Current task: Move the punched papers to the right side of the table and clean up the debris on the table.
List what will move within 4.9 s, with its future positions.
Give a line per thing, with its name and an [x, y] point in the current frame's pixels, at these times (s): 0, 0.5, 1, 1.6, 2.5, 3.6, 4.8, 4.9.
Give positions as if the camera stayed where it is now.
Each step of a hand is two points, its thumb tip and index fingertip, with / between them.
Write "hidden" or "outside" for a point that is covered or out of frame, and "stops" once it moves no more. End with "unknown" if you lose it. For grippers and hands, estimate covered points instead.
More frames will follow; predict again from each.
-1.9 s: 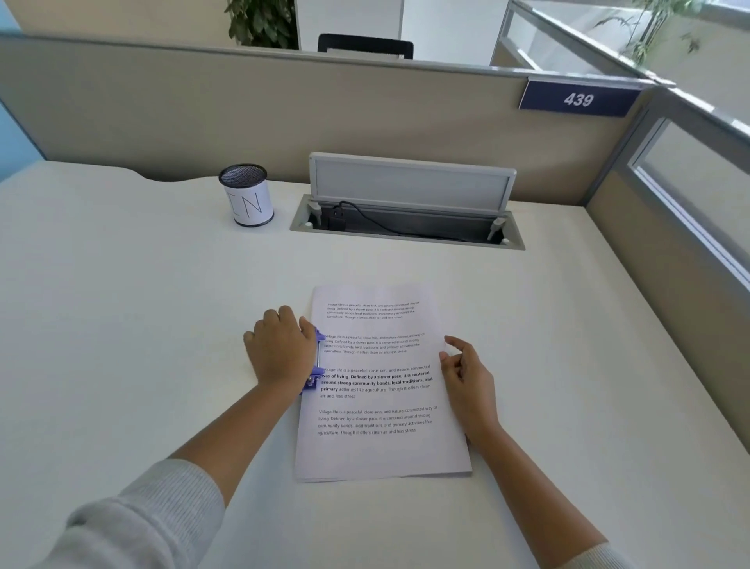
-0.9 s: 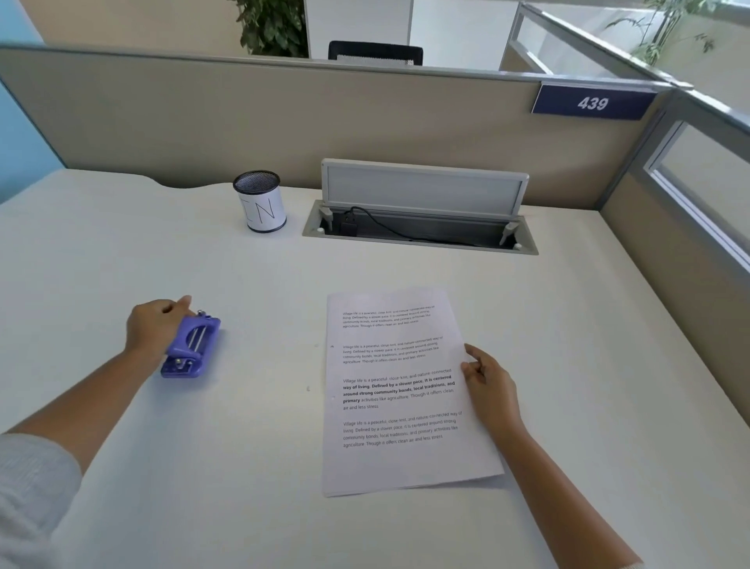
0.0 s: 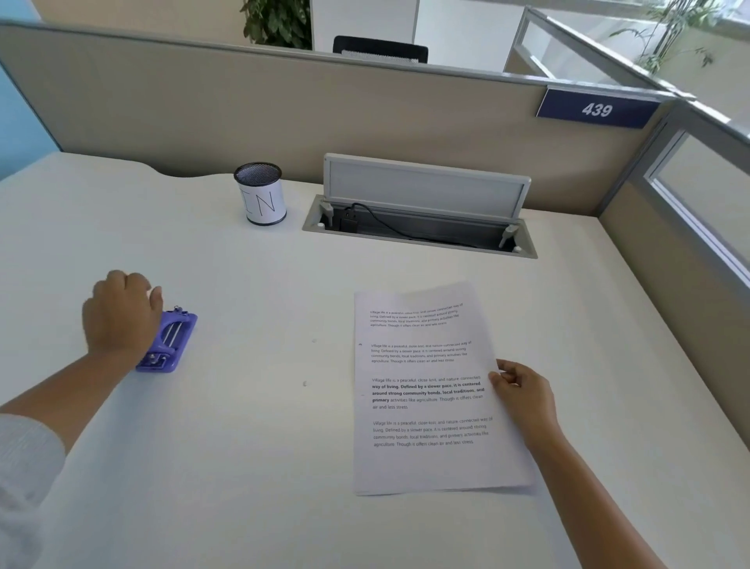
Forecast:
stack of printed papers: [434, 389] [443, 340] [456, 290] [448, 291] [578, 332] [604, 336] [616, 339] [616, 339]
left hand: [149, 293]/[137, 298] [355, 343]/[365, 346] [359, 319]/[367, 320] [361, 366]/[354, 389] [525, 400]/[525, 357] [456, 324]/[457, 301] [254, 323]/[254, 302] [250, 324]/[250, 304]
right hand: [494, 374]/[491, 363] [515, 350]/[510, 344] [544, 335]/[533, 328] [492, 373]/[480, 372] [684, 395]/[676, 383] [614, 345]/[639, 333] [327, 335]/[326, 329] [318, 337]/[319, 332]

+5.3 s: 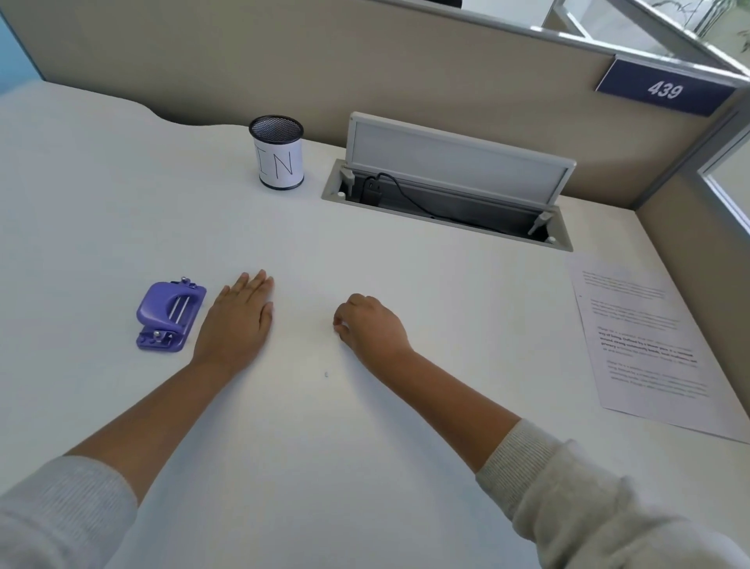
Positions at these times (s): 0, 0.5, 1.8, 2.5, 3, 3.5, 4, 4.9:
right hand: [343, 319]/[341, 321] [352, 321]/[349, 326] [290, 127]/[289, 139] [322, 322]/[321, 328] [328, 368]/[327, 363] [336, 361]/[335, 367] [350, 360]/[346, 359] [329, 359]/[327, 364]

